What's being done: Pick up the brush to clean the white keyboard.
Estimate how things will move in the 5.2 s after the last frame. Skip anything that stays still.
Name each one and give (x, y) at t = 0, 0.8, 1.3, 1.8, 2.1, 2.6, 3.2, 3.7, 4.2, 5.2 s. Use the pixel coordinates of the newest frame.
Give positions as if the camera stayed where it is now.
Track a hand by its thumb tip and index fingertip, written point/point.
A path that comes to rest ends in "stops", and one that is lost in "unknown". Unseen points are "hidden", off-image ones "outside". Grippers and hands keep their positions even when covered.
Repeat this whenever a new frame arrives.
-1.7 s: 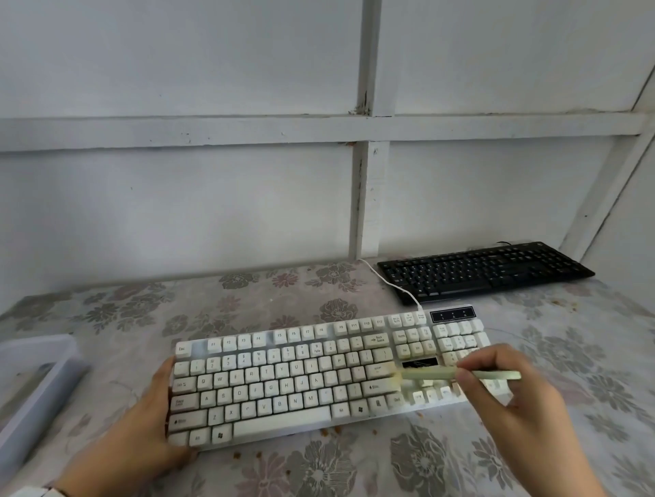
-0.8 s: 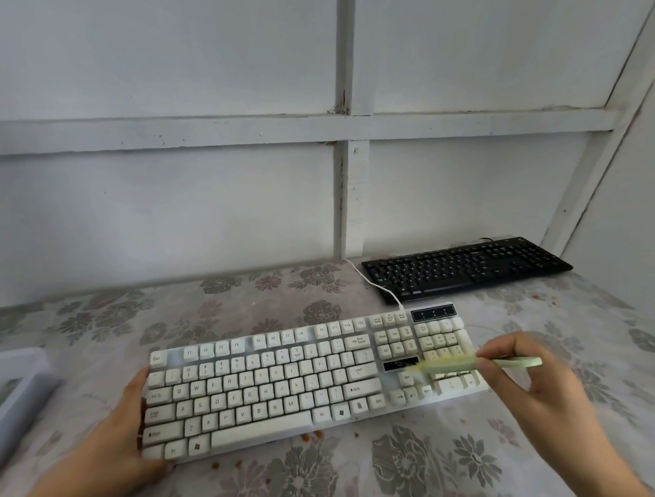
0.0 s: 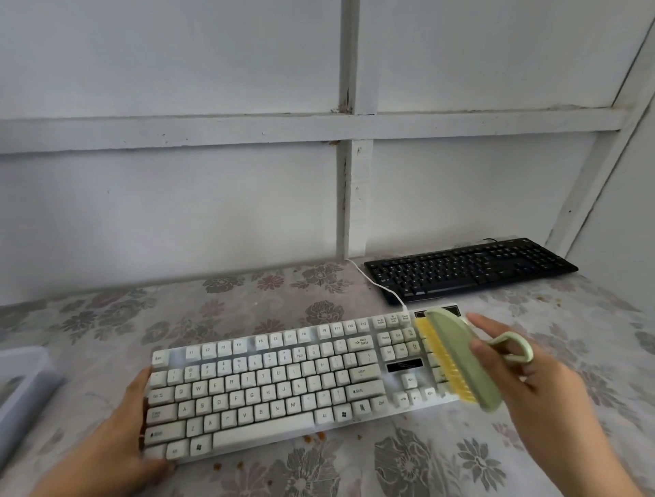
green hand brush with yellow bristles: (463, 357) (491, 372) (210, 435) (190, 435) (168, 452) (187, 443) (122, 475) (126, 468) (156, 461) (287, 419)
right hand: (469, 338)/(461, 316) (529, 342)/(477, 323) (190, 480)/(191, 431) (192, 462)/(173, 429) (181, 494)/(178, 415) (190, 449)/(184, 458) (137, 493)/(135, 456) (139, 481)/(135, 448) (181, 469)/(176, 443) (303, 432)/(297, 419)

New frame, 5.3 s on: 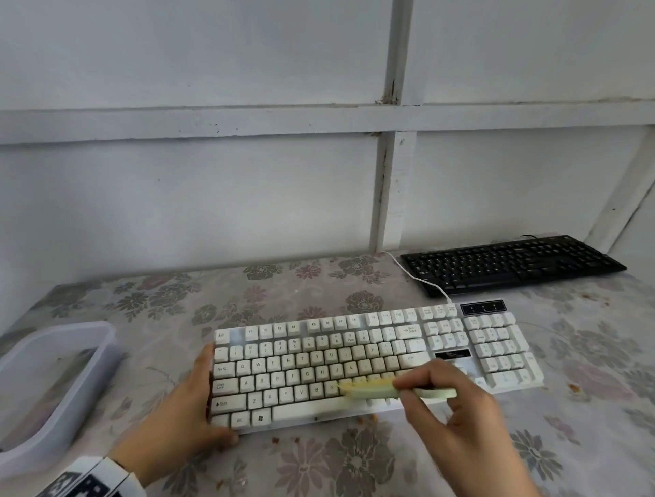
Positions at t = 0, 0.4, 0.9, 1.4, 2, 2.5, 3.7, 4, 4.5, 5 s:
green hand brush with yellow bristles: (381, 389) (413, 388) (471, 376) (480, 382) (552, 368) (567, 360) (323, 434) (291, 453) (362, 429) (426, 417)
right hand: (398, 403)/(389, 387) (418, 388)/(421, 386) (484, 381)/(484, 377) (498, 379)/(502, 387) (576, 363)/(576, 360) (594, 356)/(593, 349) (322, 466)/(317, 444) outside/(272, 477) (378, 448)/(368, 431) (450, 431)/(436, 421)

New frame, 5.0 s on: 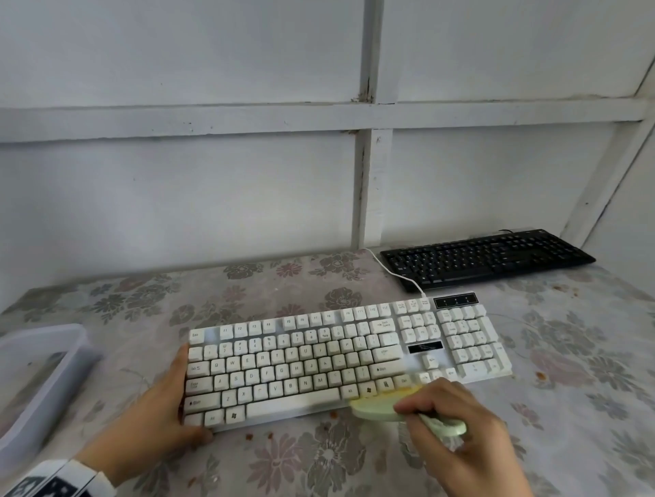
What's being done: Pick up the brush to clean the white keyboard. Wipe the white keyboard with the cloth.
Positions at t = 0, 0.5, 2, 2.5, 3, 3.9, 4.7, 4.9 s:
green hand brush with yellow bristles: (389, 407) (457, 392) (560, 376) (525, 345) (524, 352) (537, 357) (352, 311) (226, 298)
left hand: (214, 438)/(213, 332) (213, 433)/(213, 334) (208, 442)/(212, 336) (206, 459)/(216, 355) (207, 451)/(224, 360) (212, 446)/(196, 392) (131, 397)/(140, 325) (31, 402)/(63, 325)
right hand: (411, 420)/(398, 411) (479, 404)/(470, 400) (589, 383)/(586, 379) (542, 371)/(537, 359) (615, 394)/(537, 332) (616, 394)/(552, 344) (373, 314)/(366, 277) (231, 289)/(226, 264)

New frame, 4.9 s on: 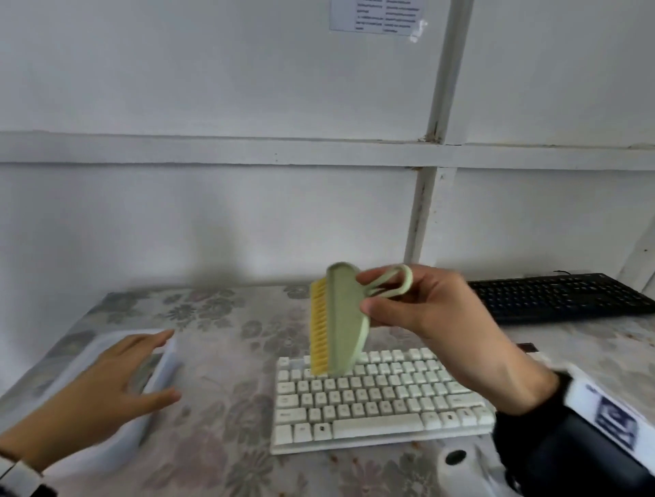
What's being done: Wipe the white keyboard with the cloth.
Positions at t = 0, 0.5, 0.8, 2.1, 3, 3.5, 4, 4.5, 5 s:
green hand brush with yellow bristles: (343, 318) (107, 318) (61, 365) (96, 372) (102, 373) stops
folded grey cloth: (145, 371) (145, 371) (145, 371) (144, 363) (365, 368) (367, 384) (351, 369) (322, 370) (426, 357)
left hand: (172, 398)/(174, 329) (33, 411)/(62, 341) (43, 350)/(47, 327) (52, 371)/(72, 335) (205, 351)/(206, 313) (316, 425)/(282, 350) (321, 455)/(284, 351) (308, 443)/(292, 360) (311, 446)/(289, 357)
right hand: (359, 309)/(353, 286) (95, 329)/(88, 311) (84, 391)/(56, 392) (165, 314)/(160, 313) (352, 323)/(341, 324) (339, 350)/(354, 345) (324, 337)/(333, 346) (300, 352)/(307, 359) (400, 343)/(401, 353)

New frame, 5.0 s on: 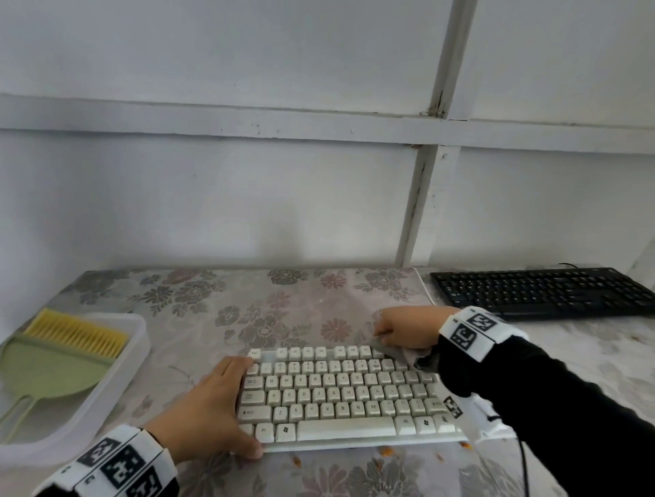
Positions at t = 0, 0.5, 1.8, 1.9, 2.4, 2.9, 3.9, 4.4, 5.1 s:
folded grey cloth: (409, 355) (459, 344) (468, 355) (486, 353) (510, 354) (540, 341) (314, 363) (302, 364) (384, 357)
left hand: (272, 448)/(261, 350) (271, 449)/(262, 351) (269, 452)/(264, 351) (269, 451)/(264, 351) (269, 453)/(264, 349) (271, 447)/(265, 349) (272, 451)/(253, 339) (267, 450)/(254, 340) (267, 455)/(258, 344)
right hand: (382, 339)/(384, 349) (429, 331)/(439, 340) (448, 336)/(440, 339) (458, 335)/(458, 341) (499, 337)/(478, 339) (507, 322)/(509, 329) (286, 343)/(294, 349) (308, 352)/(300, 358) (379, 344)/(382, 361)

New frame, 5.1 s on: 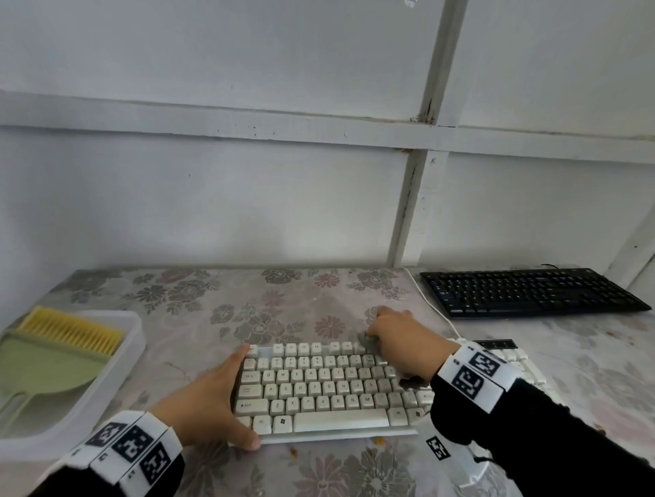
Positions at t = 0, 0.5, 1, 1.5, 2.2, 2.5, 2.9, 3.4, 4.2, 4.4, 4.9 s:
folded grey cloth: (377, 351) (274, 357) (381, 348) (274, 358) (369, 353) (403, 351) (445, 351) (429, 346) (457, 348) (477, 351) (413, 353)
right hand: (372, 339)/(374, 355) (278, 348)/(278, 363) (378, 339)/(384, 353) (272, 347)/(277, 369) (363, 338)/(375, 354) (388, 339)/(393, 347) (435, 337)/(439, 352) (414, 336)/(415, 346) (449, 332)/(455, 346) (470, 335)/(473, 349) (409, 346)/(417, 363)

